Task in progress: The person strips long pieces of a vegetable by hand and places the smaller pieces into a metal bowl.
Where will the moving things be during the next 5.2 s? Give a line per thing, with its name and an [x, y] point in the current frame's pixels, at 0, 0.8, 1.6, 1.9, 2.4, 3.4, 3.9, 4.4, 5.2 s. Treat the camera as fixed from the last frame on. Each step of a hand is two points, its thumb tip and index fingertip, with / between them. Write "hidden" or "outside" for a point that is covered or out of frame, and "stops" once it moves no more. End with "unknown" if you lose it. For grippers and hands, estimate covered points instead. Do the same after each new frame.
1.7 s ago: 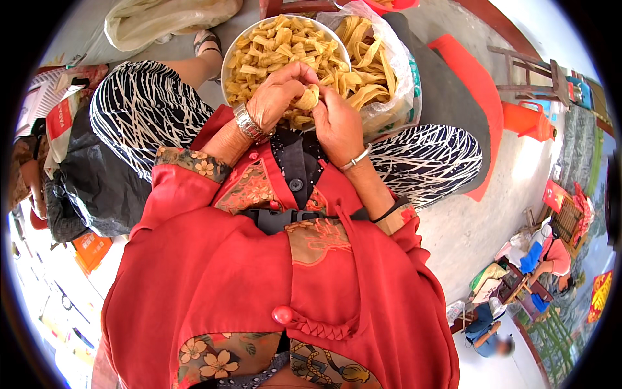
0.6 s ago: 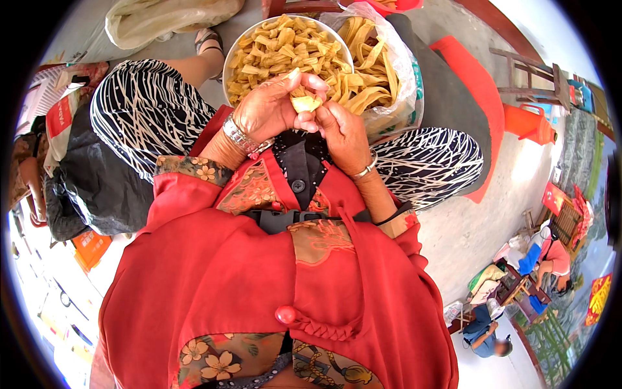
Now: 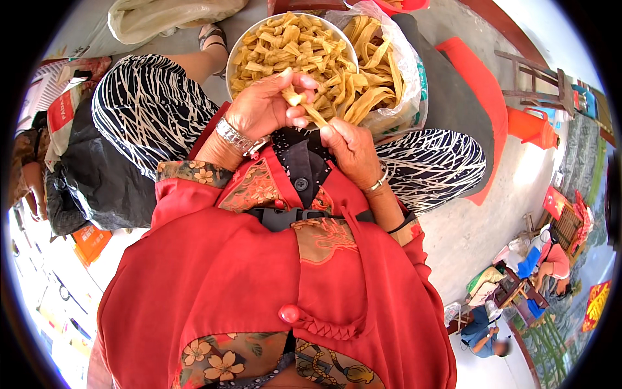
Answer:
long yellow tofu-skin strip: [313, 114] [310, 102] [314, 37] [327, 38] [208, 119] outside [394, 9] [301, 84] [298, 80]
left hand: [287, 69]/[314, 85] [311, 91]/[310, 91] [292, 17]/[290, 18] [304, 12]/[302, 12] [160, 68]/[171, 56] outside [309, 59]/[301, 45] [306, 63]/[322, 76] [295, 84]/[302, 73]
right hand: [324, 129]/[331, 141] [322, 110]/[319, 118] [338, 47]/[341, 67] [348, 52]/[347, 76] [246, 149]/[277, 145] outside outside/[399, 12] [264, 125]/[271, 129] [310, 75]/[308, 95]

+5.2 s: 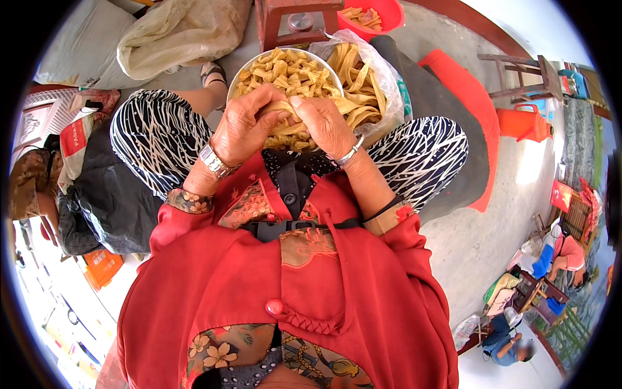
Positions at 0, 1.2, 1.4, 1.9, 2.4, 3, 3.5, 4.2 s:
long yellow tofu-skin strip: [284, 107] [300, 126] [299, 134] [301, 129] [298, 123] [288, 22] [345, 24] [284, 111]
left hand: [281, 111]/[285, 101] [292, 94]/[316, 110] [294, 96]/[321, 120] [260, 83]/[289, 98] [288, 95]/[290, 108] [262, 5]/[267, 9] outside [303, 93]/[308, 109]
right hand: [293, 102]/[295, 120] [327, 103]/[319, 102] [336, 111]/[320, 117] [331, 144]/[338, 152] [316, 141]/[321, 141] [314, 29]/[323, 43] outside [280, 121]/[285, 120]

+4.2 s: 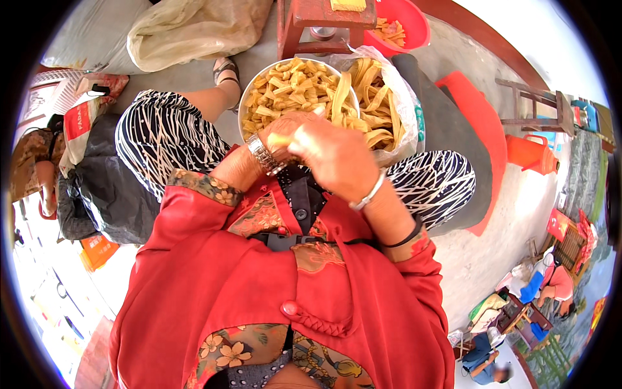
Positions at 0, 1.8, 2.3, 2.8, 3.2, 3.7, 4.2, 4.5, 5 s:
long yellow tofu-skin strip: [301, 131] [306, 161] [303, 136] [289, 137] [299, 132] [287, 88] outside [384, 22] [343, 113]
left hand: [322, 113]/[324, 127] [318, 146]/[328, 121] [284, 105]/[319, 121] [241, 88]/[282, 100] [291, 104]/[298, 105] [271, 61]/[272, 62] outside [306, 25]/[296, 31] [303, 128]/[301, 132]
right hand: [298, 147]/[303, 145] [331, 137]/[308, 155] [331, 131]/[326, 120] [308, 158]/[319, 164] [307, 156]/[315, 152] [311, 101]/[320, 117] outside [391, 28]/[394, 37] [290, 149]/[292, 144]

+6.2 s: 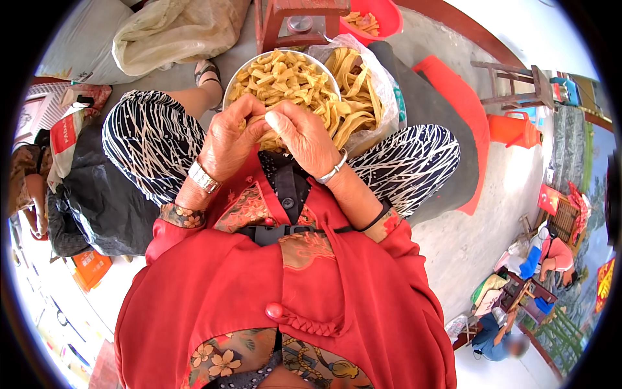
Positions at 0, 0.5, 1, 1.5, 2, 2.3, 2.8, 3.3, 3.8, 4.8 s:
long yellow tofu-skin strip: [267, 124] [282, 123] [286, 119] [286, 122] [279, 122] [276, 128] [259, 135] [257, 152] [234, 126] [256, 108]
left hand: [268, 125]/[263, 120] [277, 128]/[290, 98] [289, 119]/[300, 104] [250, 92]/[283, 102] [267, 103]/[283, 114] [266, 114]/[269, 115] [227, 122]/[231, 119] [269, 121]/[287, 136] [223, 143]/[246, 130] [250, 101]/[250, 107]
right hand: [273, 115]/[278, 127] [299, 106]/[284, 116] [296, 107]/[295, 91] [323, 114]/[312, 103] [291, 133]/[300, 125] [285, 138]/[295, 130] [289, 150]/[297, 141] [288, 145]/[278, 133] [244, 105]/[230, 83] [271, 118]/[274, 115]

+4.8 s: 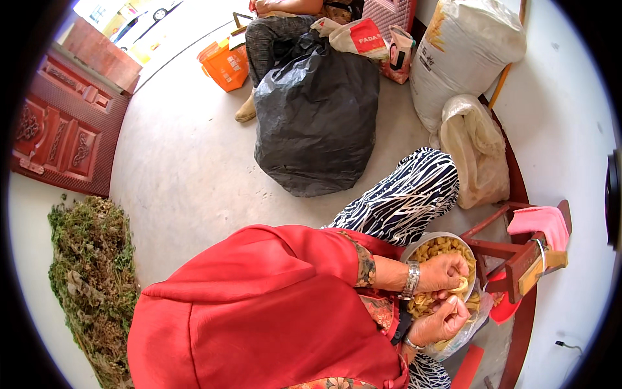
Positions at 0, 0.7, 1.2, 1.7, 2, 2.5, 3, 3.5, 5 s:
long yellow tofu-skin strip: [459, 286] [448, 278] [443, 290] [443, 297] [439, 298] [436, 296] [441, 308] [443, 307] [535, 282]
left hand: [465, 282]/[459, 281] [443, 280]/[446, 276] [433, 290]/[445, 282] [436, 300]/[447, 291] [433, 304]/[445, 293] [440, 297]/[444, 293] [435, 305]/[443, 304] [438, 305]/[451, 296] [537, 272]/[535, 270]
right hand: [454, 298]/[454, 298] [446, 288]/[452, 280] [437, 295]/[448, 291] [444, 294]/[445, 302] [438, 301]/[440, 300] [444, 300]/[440, 293] [454, 315]/[451, 314] [459, 312]/[444, 298] [540, 292]/[532, 291]

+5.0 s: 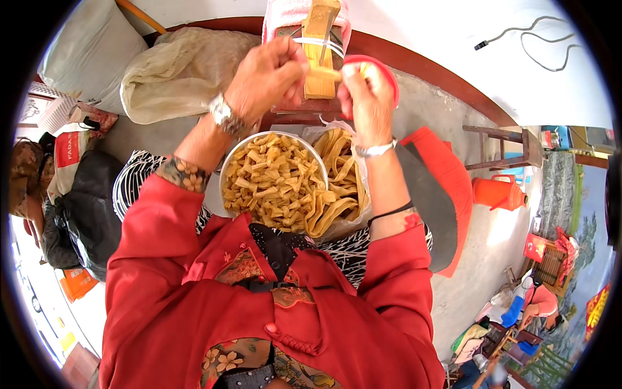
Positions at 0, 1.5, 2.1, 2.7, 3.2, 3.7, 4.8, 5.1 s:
long yellow tofu-skin strip: hidden [344, 156] [357, 174] [347, 202] [335, 215] [265, 193] [367, 225] [380, 205]
left hand: [304, 67]/[300, 70] [266, 207]/[271, 206] [269, 207]/[276, 203] [324, 230]/[336, 202] [254, 216]/[281, 206] [230, 136]/[254, 153] [331, 178]/[335, 148] [348, 166]/[358, 147]
right hand: [347, 68]/[343, 77] [345, 161]/[349, 149] [387, 160]/[382, 155] [305, 232]/[299, 231] [215, 297]/[225, 300] [321, 209]/[296, 217] [495, 254]/[489, 246] [461, 214]/[462, 187]

